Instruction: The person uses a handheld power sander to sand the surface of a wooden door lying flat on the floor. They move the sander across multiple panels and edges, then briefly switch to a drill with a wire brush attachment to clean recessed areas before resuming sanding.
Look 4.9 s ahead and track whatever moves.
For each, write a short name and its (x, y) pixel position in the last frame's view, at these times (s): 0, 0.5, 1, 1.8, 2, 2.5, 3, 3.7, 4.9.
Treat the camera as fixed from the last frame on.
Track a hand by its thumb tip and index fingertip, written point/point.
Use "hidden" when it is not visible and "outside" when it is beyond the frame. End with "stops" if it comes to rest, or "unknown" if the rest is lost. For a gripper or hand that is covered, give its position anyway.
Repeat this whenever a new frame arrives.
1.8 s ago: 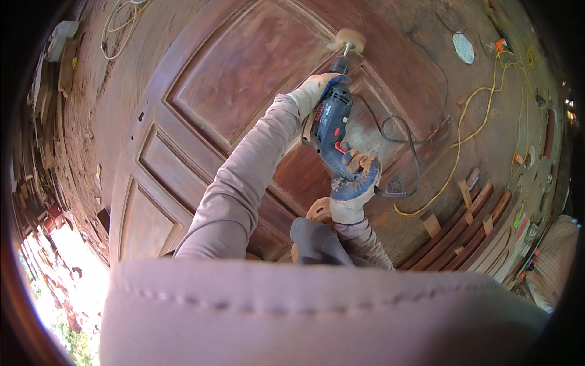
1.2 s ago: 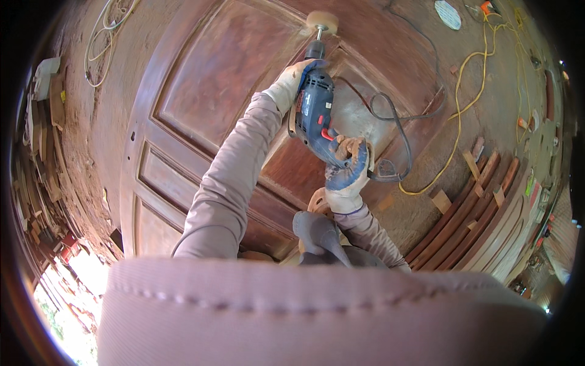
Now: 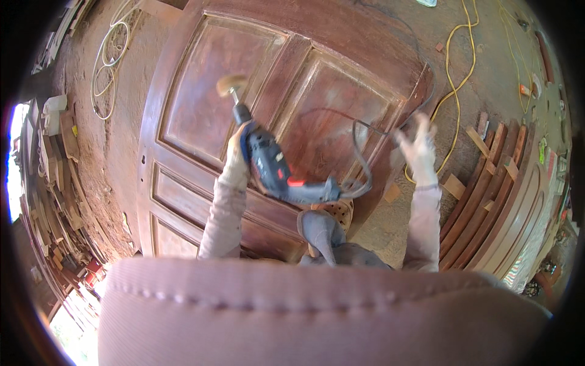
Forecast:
blue corded power drill with brush wheel: (268, 161) (278, 192) (298, 176) (392, 176) (383, 167) (386, 170) (319, 121) (335, 142) (259, 162)
left hand: (255, 121)/(263, 125) (254, 163)/(260, 161) (277, 138)/(284, 138) (404, 137)/(394, 143) (394, 127)/(387, 133) (399, 133)/(390, 140) (322, 77)/(323, 84) (334, 99)/(334, 105) (244, 126)/(253, 127)
right hand: (398, 132)/(420, 115) (476, 159)/(477, 159) (402, 219)/(403, 211) (434, 221)/(422, 220) (424, 214)/(413, 214) (426, 218)/(414, 216) (384, 157)/(367, 160) (369, 185)/(374, 181) (373, 86)/(367, 69)

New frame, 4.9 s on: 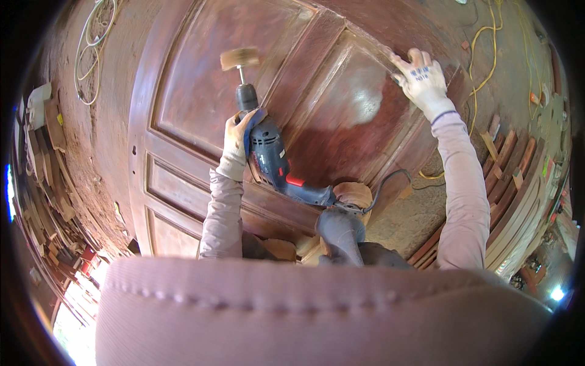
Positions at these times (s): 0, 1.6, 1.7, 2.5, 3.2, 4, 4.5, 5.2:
blue corded power drill with brush wheel: (269, 153) (389, 151) (386, 141) (372, 137) (435, 184) (449, 183) (401, 243) (400, 243)
left hand: (251, 111)/(261, 112) (364, 108)/(370, 106) (368, 102)/(373, 103) (374, 84)/(377, 89) (433, 136)/(433, 145) (440, 141)/(437, 147) (380, 220)/(386, 224) (376, 219)/(383, 223)
right hand: (400, 77)/(395, 57) (472, 163)/(459, 171) (472, 164)/(457, 169) (445, 186)/(431, 185) (491, 211)/(480, 213) (503, 195)/(494, 196) (458, 229)/(448, 230) (460, 231)/(449, 234)

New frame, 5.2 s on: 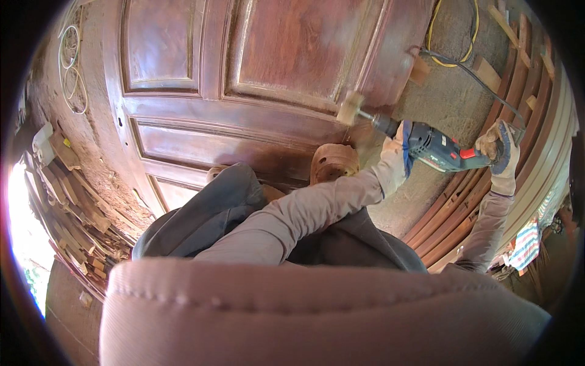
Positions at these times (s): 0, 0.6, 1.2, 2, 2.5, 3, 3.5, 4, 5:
blue corded power drill with brush wheel: (433, 147) (458, 73) (383, 196) (271, 176) (308, 201) (290, 204) (270, 187) (212, 161) (187, 146)
left hand: (396, 121)/(406, 125) (434, 28)/(436, 37) (366, 155)/(374, 148) (266, 128)/(279, 132) (319, 172)/(326, 169) (294, 169)/(302, 167) (272, 143)/(279, 148) (203, 132)/(207, 121) (185, 126)/(184, 118)
right hand: (506, 120)/(493, 125) (534, 92)/(524, 82) (459, 214)/(444, 219) (348, 195)/(332, 199) (354, 252)/(340, 248) (325, 247)/(329, 241) (309, 230)/(325, 222) (232, 157)/(246, 169) (171, 115)/(178, 135)

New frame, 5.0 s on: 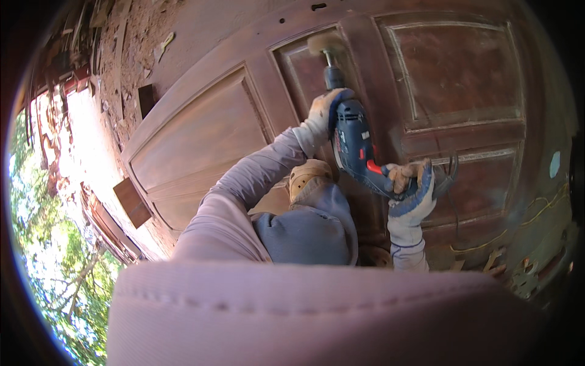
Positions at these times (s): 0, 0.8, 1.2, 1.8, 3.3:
blue corded power drill with brush wheel: (353, 139) (302, 158) (301, 182) (273, 197) (336, 273)
left hand: (344, 103)/(349, 96) (288, 108)/(295, 108) (304, 138)/(303, 144) (294, 165)/(293, 161) (341, 247)/(339, 245)
right hand: (428, 165)/(410, 174) (363, 168)/(355, 177) (362, 201)/(353, 203) (300, 247)/(293, 242) (368, 296)/(365, 294)

